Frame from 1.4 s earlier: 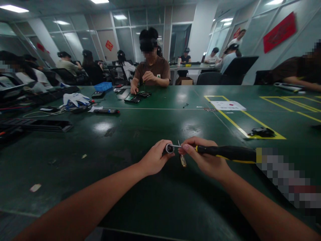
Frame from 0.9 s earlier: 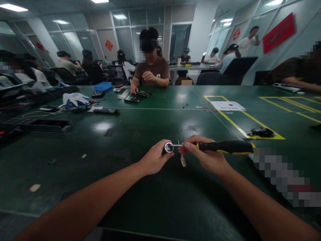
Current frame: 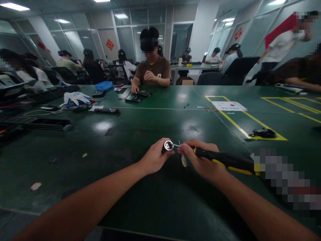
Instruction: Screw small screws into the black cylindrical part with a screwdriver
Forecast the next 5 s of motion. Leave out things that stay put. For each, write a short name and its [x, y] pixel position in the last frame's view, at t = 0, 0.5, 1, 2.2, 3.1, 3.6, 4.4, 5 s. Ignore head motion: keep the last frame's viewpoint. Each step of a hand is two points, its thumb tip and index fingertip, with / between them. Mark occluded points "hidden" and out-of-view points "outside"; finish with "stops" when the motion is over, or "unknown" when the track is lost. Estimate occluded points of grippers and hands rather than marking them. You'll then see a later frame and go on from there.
large black and yellow screwdriver: [217, 157] [215, 148] [216, 148] [214, 155] [215, 144] [215, 155] [216, 154] [219, 149]
left hand: [174, 151]/[173, 146] [173, 151]/[173, 145] [173, 151]/[173, 145] [174, 151]/[173, 145] [173, 151]/[173, 144] [174, 150]/[173, 143] [174, 150]/[175, 138] [173, 150]/[175, 141]
right hand: [183, 144]/[181, 150] [184, 141]/[182, 145] [184, 139]/[183, 144] [183, 143]/[182, 149] [186, 137]/[184, 142] [185, 142]/[184, 148] [184, 142]/[184, 147] [187, 141]/[186, 146]

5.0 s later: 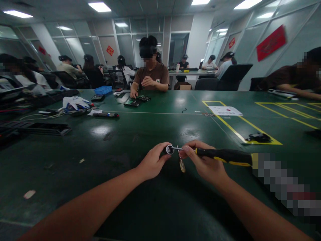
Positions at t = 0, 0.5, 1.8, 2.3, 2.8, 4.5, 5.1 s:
black cylindrical part with silver rim: [169, 150] [170, 153] [165, 161] [164, 159] [164, 159] [163, 156] [161, 153]
large black and yellow screwdriver: [215, 154] [215, 155] [210, 152] [208, 150] [210, 158] [220, 124] [219, 126]
small screwdriver with clear amber handle: [181, 160] [181, 160] [181, 160] [181, 160] [181, 160] [181, 160] [191, 145]
left hand: [170, 155]/[173, 146] [171, 158]/[175, 147] [175, 164]/[169, 163] [175, 163]/[169, 162] [175, 164]/[169, 162] [174, 161]/[167, 159] [171, 158]/[166, 156]
right hand: [184, 147]/[183, 151] [183, 150]/[182, 154] [179, 151]/[181, 158] [179, 151]/[179, 157] [178, 156]/[177, 162] [202, 124]/[206, 122] [178, 156]/[174, 147]

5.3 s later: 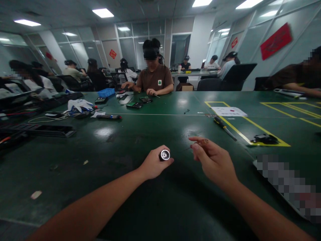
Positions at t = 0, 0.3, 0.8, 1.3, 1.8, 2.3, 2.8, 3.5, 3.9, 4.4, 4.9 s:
small screwdriver with clear amber handle: [198, 143] [191, 156] [186, 154] [188, 155] [187, 154] [187, 154] [184, 151] [188, 156] stops
right hand: [193, 145]/[189, 141] [194, 151]/[187, 150] [186, 156]/[182, 152] [187, 156]/[183, 152] [187, 154]/[183, 151] [188, 153]/[182, 152] [187, 149]/[184, 150] [188, 158]/[184, 154] stops

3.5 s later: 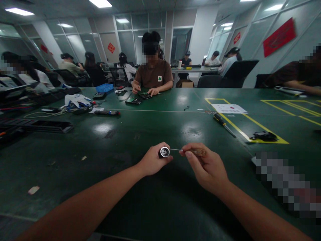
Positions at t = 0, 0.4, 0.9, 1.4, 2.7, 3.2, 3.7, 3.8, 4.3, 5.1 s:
black cylindrical part with silver rim: [164, 153] [164, 152] [164, 153] [164, 153] [169, 153] [169, 157] stops
small screwdriver with clear amber handle: [188, 151] [187, 151] [187, 153] [187, 151] [183, 154] [181, 156] stops
right hand: [187, 153]/[183, 149] [186, 153]/[182, 149] [187, 151]/[183, 151] [186, 152]/[182, 149] [177, 156]/[175, 156] [174, 158]/[173, 164] [174, 158]/[173, 163] [174, 158]/[173, 162] [174, 158]/[171, 161] [174, 160]/[173, 163]

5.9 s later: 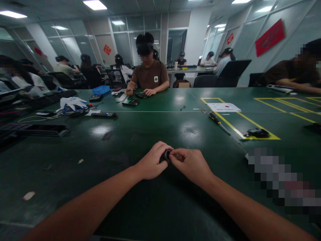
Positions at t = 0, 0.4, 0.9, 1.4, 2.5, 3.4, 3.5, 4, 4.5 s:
black cylindrical part with silver rim: [166, 155] [167, 156] [169, 156] [168, 154] [151, 145] [154, 143] [156, 146] [160, 150] [156, 149]
small screwdriver with clear amber handle: [178, 156] [178, 155] [180, 154] [181, 152] [194, 141] [200, 142] stops
left hand: [166, 161]/[174, 151] [170, 160]/[176, 154] [170, 160]/[178, 144] [170, 158]/[178, 146] [151, 147]/[157, 141] [157, 146]/[159, 133] [159, 148]/[163, 140] [163, 156]/[166, 142] [161, 153]/[161, 146]
right hand: [173, 156]/[170, 158] [173, 155]/[171, 160] [172, 154]/[174, 161] [173, 152]/[172, 156] [192, 141]/[190, 140] [198, 131]/[197, 134] [198, 131]/[197, 134] [191, 136]/[189, 139] [169, 154]/[167, 153]

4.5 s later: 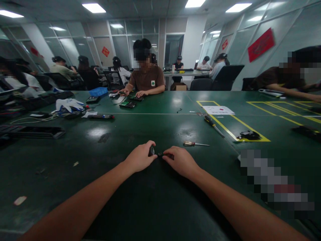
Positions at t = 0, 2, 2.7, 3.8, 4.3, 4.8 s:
right hand: [165, 156]/[163, 155] [190, 136]/[189, 139] [190, 137]/[188, 140] [190, 137]/[188, 140] [190, 143]/[189, 140] [193, 146]/[188, 144]

